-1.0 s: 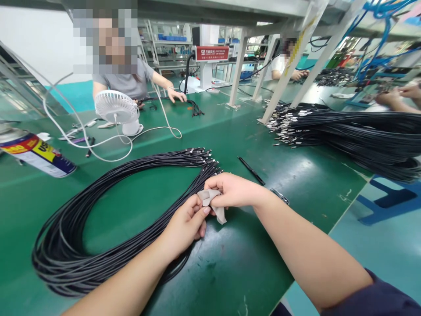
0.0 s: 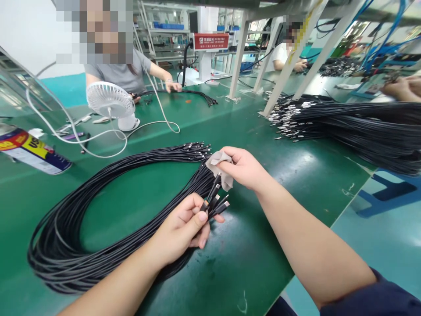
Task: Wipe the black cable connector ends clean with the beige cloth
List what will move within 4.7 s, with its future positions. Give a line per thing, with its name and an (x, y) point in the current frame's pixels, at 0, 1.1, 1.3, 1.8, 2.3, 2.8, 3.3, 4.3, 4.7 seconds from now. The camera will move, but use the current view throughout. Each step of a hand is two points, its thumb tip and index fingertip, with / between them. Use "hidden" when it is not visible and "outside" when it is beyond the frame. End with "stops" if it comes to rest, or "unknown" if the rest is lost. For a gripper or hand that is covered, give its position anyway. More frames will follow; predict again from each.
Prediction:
beige cloth: (220, 168) (223, 162) (223, 161) (224, 161) (226, 158) (232, 152) (233, 154) stops
small bunch of black cables: (201, 219) (214, 257) (208, 263) stops
small bunch of black cables: hidden hidden hidden hidden hidden hidden hidden (157, 221) (122, 211)
left hand: (209, 208)/(202, 216) (226, 278)/(238, 241) (194, 235)/(197, 218) (181, 212)/(181, 209) (182, 204)/(181, 212) (179, 200)/(176, 211) (176, 208)/(176, 214) (153, 228)/(153, 235) (134, 224)/(128, 235)
right hand: (215, 163)/(215, 165) (219, 156)/(218, 158) (221, 156)/(218, 157) (221, 156)/(219, 156) (224, 151)/(223, 151) (230, 143)/(230, 145) (231, 143)/(230, 145) (228, 146)/(229, 145) (229, 146)/(229, 145)

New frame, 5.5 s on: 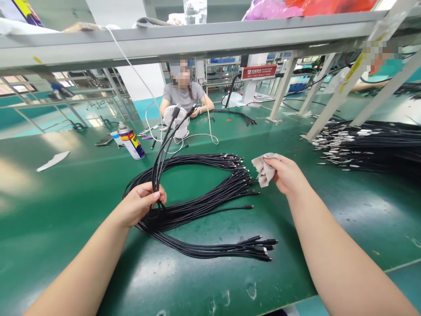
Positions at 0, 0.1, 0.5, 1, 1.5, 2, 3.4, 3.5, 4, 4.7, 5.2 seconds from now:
small bunch of black cables: (157, 174) (158, 174) (192, 198) (201, 203) (223, 192) (227, 197) (219, 217) (221, 220) (223, 219) (236, 207) (233, 199)
left hand: (164, 192)/(161, 196) (167, 193)/(162, 197) (189, 204)/(187, 210) (203, 220)/(200, 198) (223, 201)/(216, 197) (230, 203)/(218, 204) (190, 239)/(202, 228) (190, 238)/(204, 223) (203, 227)/(207, 231) (239, 225)/(232, 224) (241, 212)/(234, 210)

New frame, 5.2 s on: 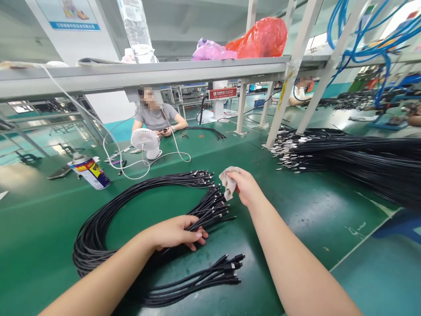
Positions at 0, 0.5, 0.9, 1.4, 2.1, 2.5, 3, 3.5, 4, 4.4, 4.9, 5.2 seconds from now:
beige cloth: (228, 182) (228, 186) (227, 186) (226, 187) (205, 194) (206, 189) (210, 186) (210, 191) (207, 202) (209, 206) (204, 205) (206, 207)
small bunch of black cables: (201, 223) (203, 237) (196, 216) (196, 213) (184, 212) (187, 213) (183, 208) stops
left hand: (207, 238)/(203, 235) (202, 262)/(209, 255) (200, 238)/(208, 226) (206, 228)/(203, 225) (192, 208)/(199, 214) (195, 214)/(201, 220) (191, 209)/(195, 214) (192, 211)/(197, 217) stops
right hand: (226, 173)/(227, 174) (225, 176)/(224, 177) (223, 177)/(223, 178) (223, 177)/(223, 178) (202, 183)/(201, 193) (209, 180)/(201, 186) (219, 176)/(207, 182) (212, 186)/(204, 188) (198, 193)/(199, 197) (201, 197)/(210, 200) (196, 196)/(204, 200) (197, 198)/(201, 202)

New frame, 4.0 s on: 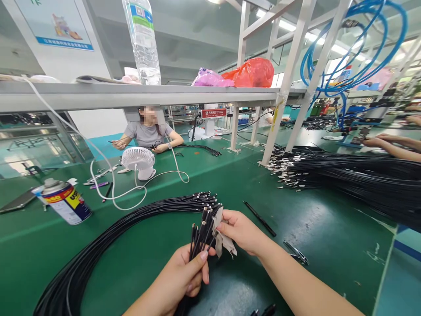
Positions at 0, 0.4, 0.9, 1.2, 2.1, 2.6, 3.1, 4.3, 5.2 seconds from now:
beige cloth: (223, 235) (227, 240) (220, 239) (223, 242) (219, 235) (219, 227) (227, 215) (221, 232) (223, 230)
right hand: (213, 226)/(211, 228) (218, 231)/(225, 232) (211, 230)/(217, 232) (212, 232)/(213, 234) (217, 222)/(219, 224) (215, 215)/(220, 224) (222, 209)/(226, 217) (219, 215)/(222, 226) (220, 221)/(224, 233)

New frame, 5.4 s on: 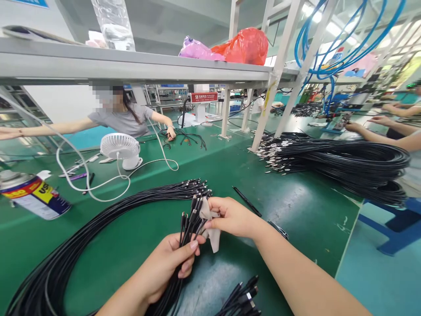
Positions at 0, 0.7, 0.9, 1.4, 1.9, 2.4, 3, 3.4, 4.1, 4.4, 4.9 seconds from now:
beige cloth: (211, 224) (212, 225) (216, 223) (207, 232) (213, 229) (214, 227) (215, 220) (211, 221) (208, 215) (213, 206) (215, 203)
small bunch of black cables: (189, 233) (189, 235) (190, 232) (188, 230) (190, 231) (190, 231) (180, 229) (186, 233) (185, 231) (186, 230) (191, 235)
left hand: (201, 241)/(203, 246) (204, 239)/(205, 245) (202, 237)/(204, 245) (199, 234)/(198, 247) (201, 235)/(201, 245) (203, 236)/(203, 244) (194, 235)/(197, 224) (196, 244)/(201, 237) (195, 232)/(200, 236) (196, 233)/(201, 237) (204, 243)/(208, 243)
right hand: (203, 225)/(207, 222) (206, 218)/(214, 227) (206, 228)/(210, 224) (201, 232)/(197, 231) (200, 236)/(198, 234) (206, 229)/(202, 228) (206, 217)/(208, 218) (203, 217)/(205, 218) (210, 213)/(206, 214) (215, 207)/(210, 208) (209, 198)/(205, 199)

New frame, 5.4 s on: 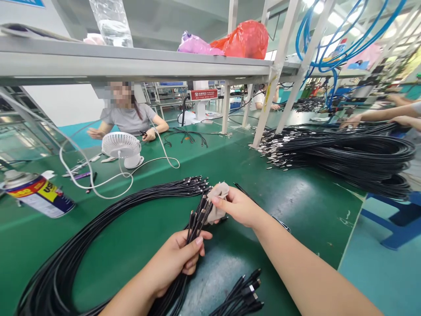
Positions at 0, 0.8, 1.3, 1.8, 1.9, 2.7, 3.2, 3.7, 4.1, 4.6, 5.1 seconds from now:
beige cloth: (218, 201) (216, 217) (213, 221) (212, 219) (211, 222) (216, 218) (213, 234) (222, 224) (215, 235) (221, 226) (215, 222)
small bunch of black cables: (195, 230) (191, 228) (190, 227) (188, 228) (188, 230) (187, 227) (188, 227) (191, 228) (188, 228) (191, 227) (188, 223)
left hand: (207, 238)/(211, 238) (204, 231)/(205, 240) (204, 231)/(205, 237) (201, 234)/(202, 232) (200, 233)/(202, 234) (197, 234)/(204, 230) (201, 236)/(204, 234) (204, 239)/(204, 236) (204, 240)/(203, 236) (204, 240)/(201, 237) (202, 236)/(197, 238)
right hand: (211, 200)/(209, 204) (212, 200)/(214, 217) (203, 212)/(205, 212) (204, 208)/(211, 209) (204, 206)/(208, 210) (203, 218)/(207, 213) (204, 220)/(207, 217) (207, 220)/(210, 217) (208, 224)/(209, 220) (211, 220)/(212, 216) (209, 211)/(210, 210)

